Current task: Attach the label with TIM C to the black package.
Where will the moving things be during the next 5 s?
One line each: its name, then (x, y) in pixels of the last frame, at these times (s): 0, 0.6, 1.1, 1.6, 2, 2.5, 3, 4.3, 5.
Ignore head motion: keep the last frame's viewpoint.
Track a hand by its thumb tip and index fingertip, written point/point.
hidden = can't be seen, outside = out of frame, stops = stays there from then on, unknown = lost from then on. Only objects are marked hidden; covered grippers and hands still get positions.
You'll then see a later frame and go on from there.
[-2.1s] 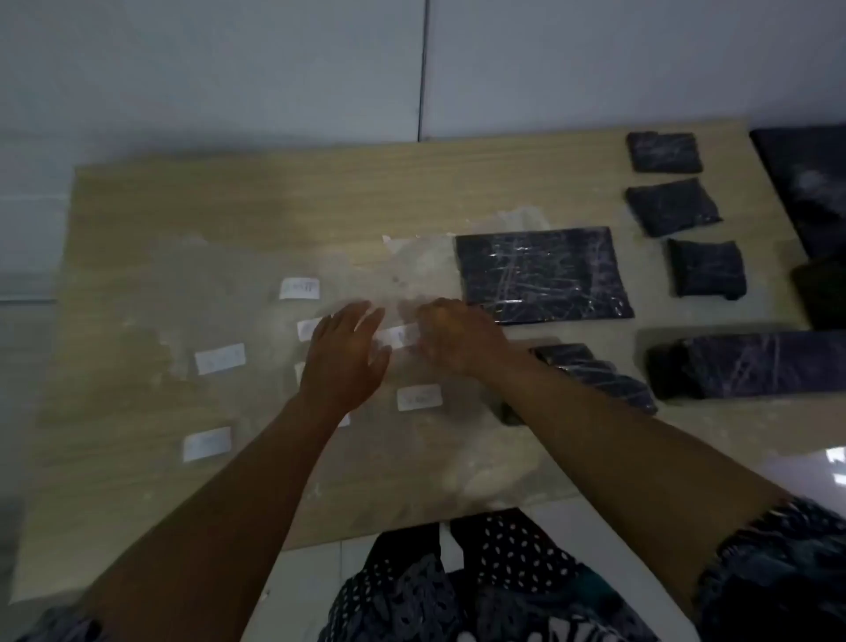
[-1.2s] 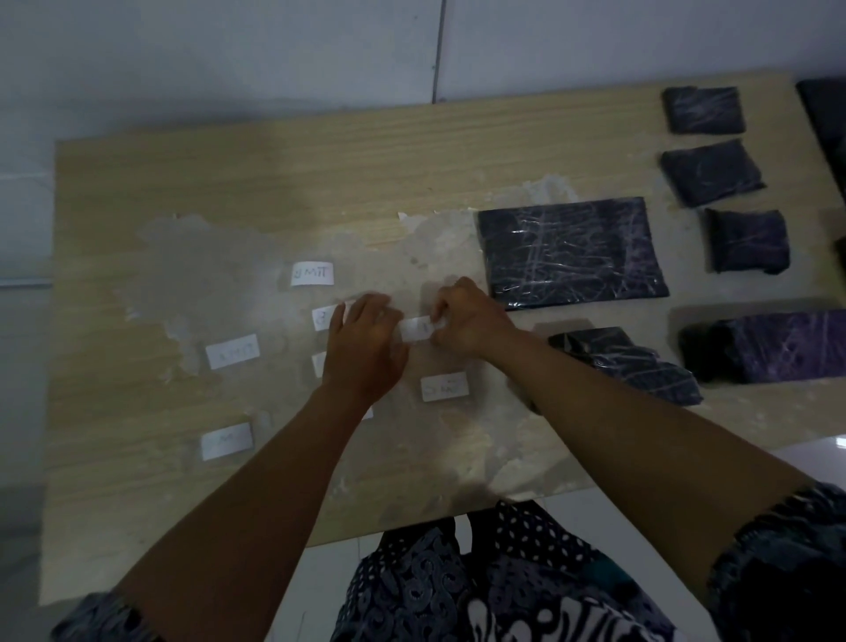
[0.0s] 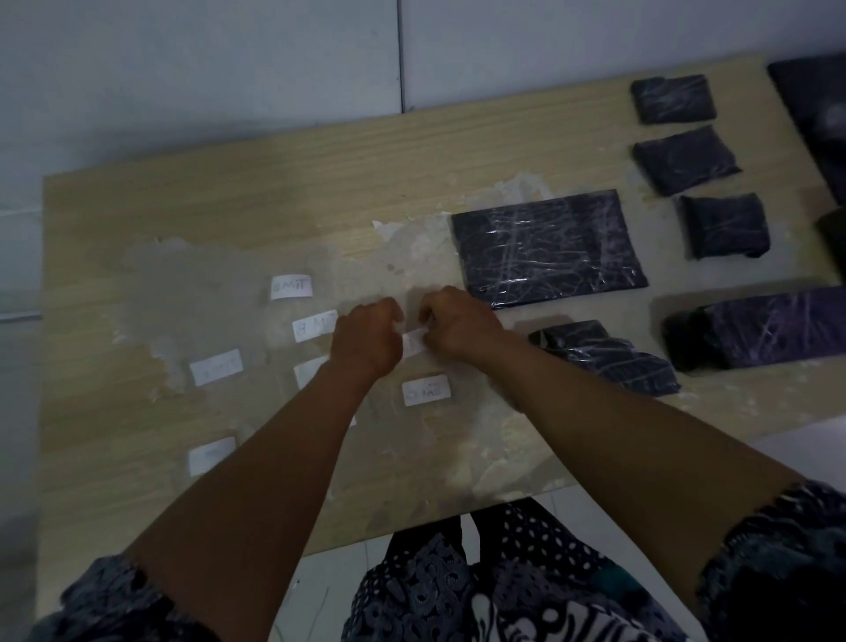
white TIM C label with reddish lettering: (412, 343) (421, 259) (516, 230) (809, 261) outside outside outside outside outside
left hand: (392, 332)/(402, 321) (399, 271)/(397, 270) (520, 195)/(516, 220) (772, 259)/(781, 237) outside outside outside outside outside
right hand: (430, 332)/(420, 319) (410, 271)/(427, 261) (553, 229)/(546, 222) outside outside outside outside outside outside

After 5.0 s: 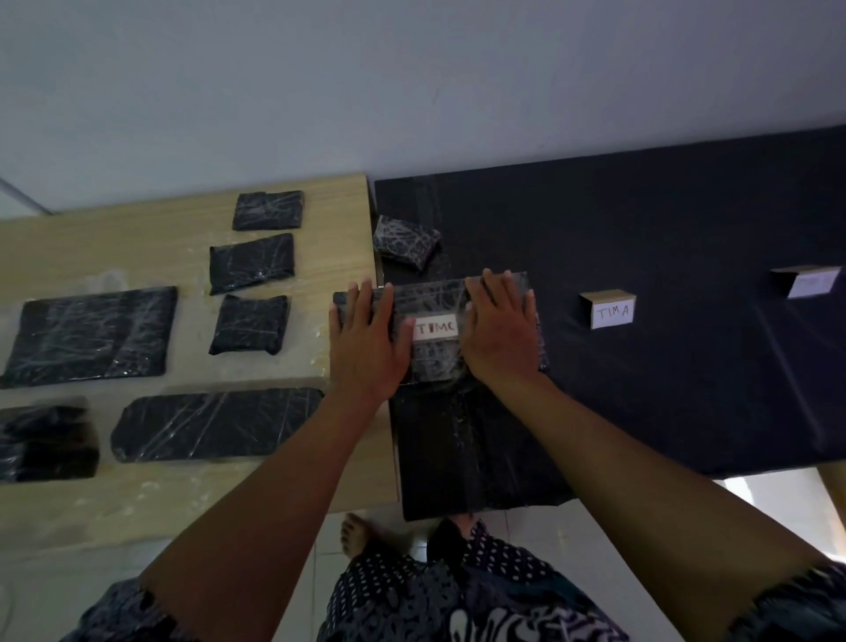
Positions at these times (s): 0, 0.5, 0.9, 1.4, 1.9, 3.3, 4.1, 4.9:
left hand: (406, 318)/(385, 287) (394, 331)/(378, 294) (387, 323)/(371, 287) (119, 366)/(105, 331) outside outside outside outside
right hand: (469, 304)/(476, 274) (474, 330)/(488, 289) (460, 317)/(468, 280) (198, 344)/(198, 300) outside outside outside outside

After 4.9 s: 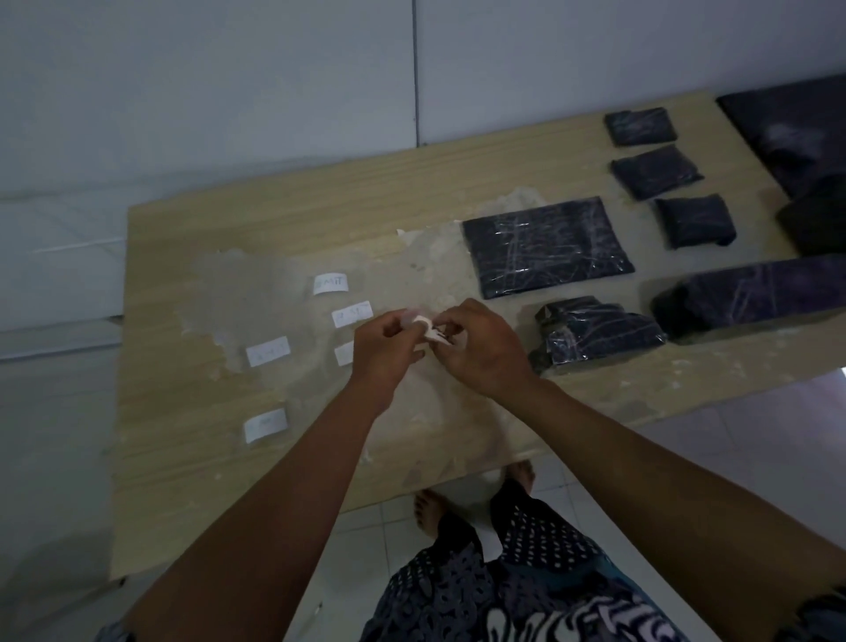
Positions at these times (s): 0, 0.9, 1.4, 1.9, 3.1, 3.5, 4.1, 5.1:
white TIM C label with black lettering: (431, 330) (674, 254) outside outside (774, 151) stops
left hand: (423, 324)/(420, 313) (672, 281)/(679, 279) outside outside (784, 125)/(783, 127) (785, 120)/(784, 121) (784, 122)/(766, 125) (784, 124)/(756, 133)
right hand: (434, 344)/(435, 324) (732, 247)/(738, 246) outside outside (807, 157)/(793, 121) (808, 153)/(787, 119) (804, 118)/(796, 127) (816, 122)/(805, 131)

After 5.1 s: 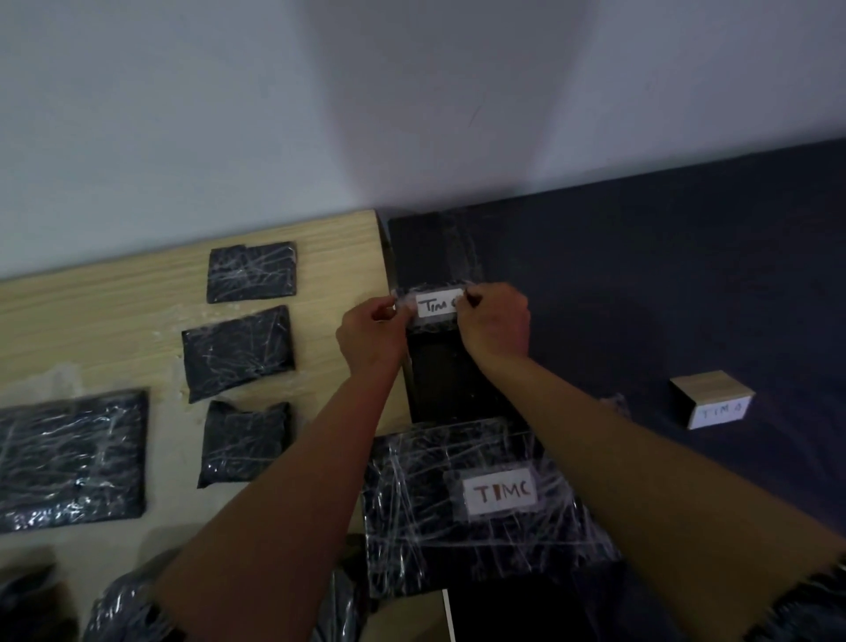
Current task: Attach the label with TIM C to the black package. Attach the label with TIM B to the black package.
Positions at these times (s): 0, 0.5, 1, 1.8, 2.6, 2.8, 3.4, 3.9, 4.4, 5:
small black wrapped package: (435, 310) (436, 308) (435, 308) (434, 308) (433, 309) (432, 308) (433, 308) (433, 309) (452, 301) (452, 301)
left hand: (410, 295)/(392, 296) (420, 297)/(411, 322) (399, 294)/(398, 300) (427, 301)/(415, 306) (414, 313)/(403, 303) (401, 313)/(397, 303) (406, 322)/(409, 301) (404, 320)/(386, 302) (283, 358)/(248, 308) outside
right hand: (464, 293)/(463, 297) (441, 293)/(465, 304) (471, 291)/(466, 297) (450, 302)/(467, 300) (462, 313)/(465, 301) (477, 313)/(467, 299) (457, 317)/(466, 304) (483, 306)/(468, 299) (315, 348)/(310, 304) outside

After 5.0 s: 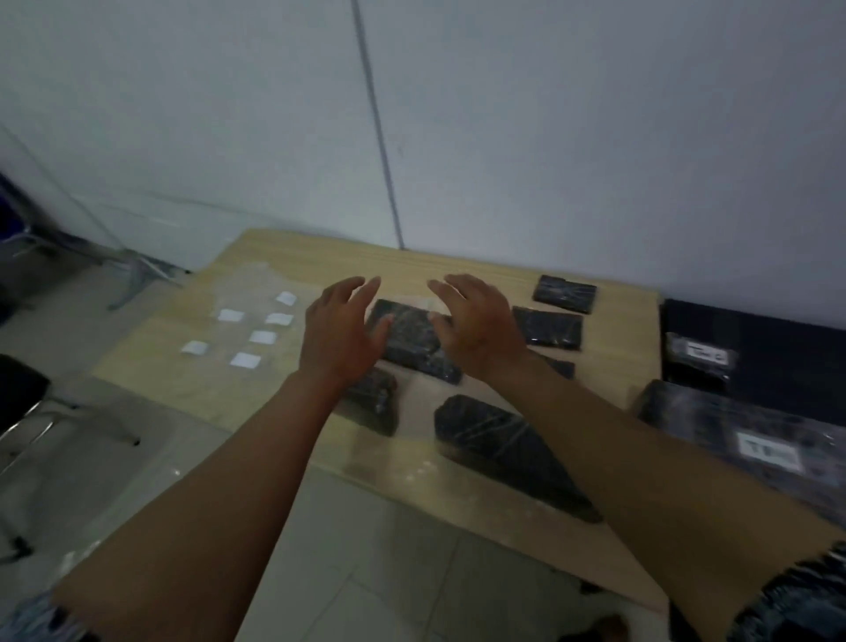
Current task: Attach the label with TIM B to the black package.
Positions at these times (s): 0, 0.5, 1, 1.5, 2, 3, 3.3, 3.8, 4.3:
white TIM B label: (245, 360) (245, 360) (245, 360) (245, 360) (245, 360) (234, 374) (231, 355) (250, 330) (258, 309)
left hand: (388, 318)/(374, 282) (229, 345)/(213, 315) (215, 339)/(209, 318) (218, 368)/(225, 353) (218, 374)/(233, 361) (220, 368)/(224, 367) (221, 349)/(232, 340) (222, 313)/(230, 318) (244, 317)/(235, 315)
right hand: (436, 317)/(435, 291) (279, 328)/(278, 305) (249, 319)/(249, 304) (245, 349)/(252, 339) (239, 379)/(253, 363) (236, 378)/(247, 372) (215, 366)/(240, 345) (243, 330)/(247, 335) (263, 306)/(287, 304)

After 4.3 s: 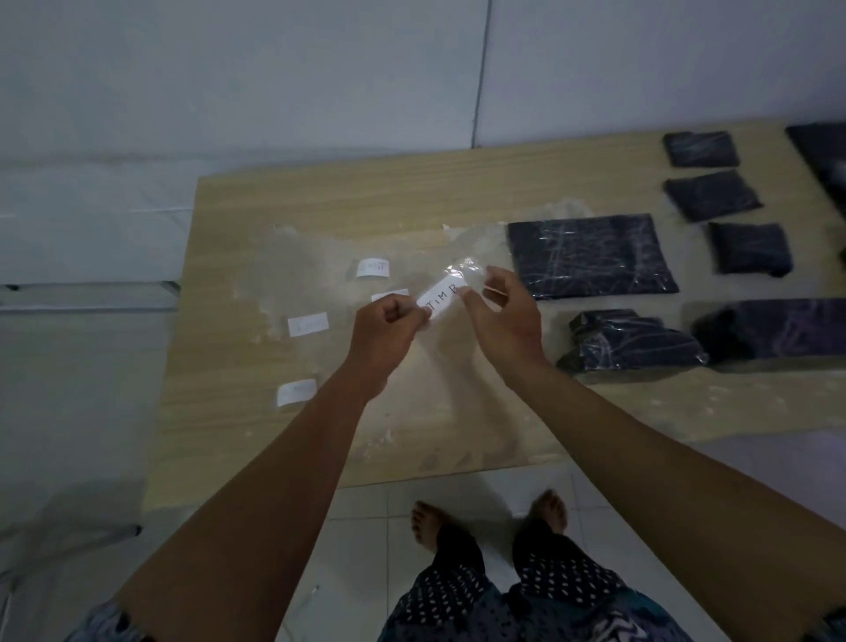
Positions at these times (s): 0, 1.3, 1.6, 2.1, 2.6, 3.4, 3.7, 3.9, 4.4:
white TIM B label: (442, 295) outside (838, 330) (808, 322) (805, 325) stops
left hand: (427, 314)/(421, 317) outside outside/(829, 304) (833, 319)/(804, 307) (817, 318)/(802, 309) (817, 303)/(777, 294) (813, 305)/(774, 306) (802, 302)/(776, 304) (809, 301)/(768, 305)
right hand: (463, 287)/(482, 270) outside outside outside outside/(844, 297) outside/(833, 297) outside/(835, 297) outside outside/(845, 293)

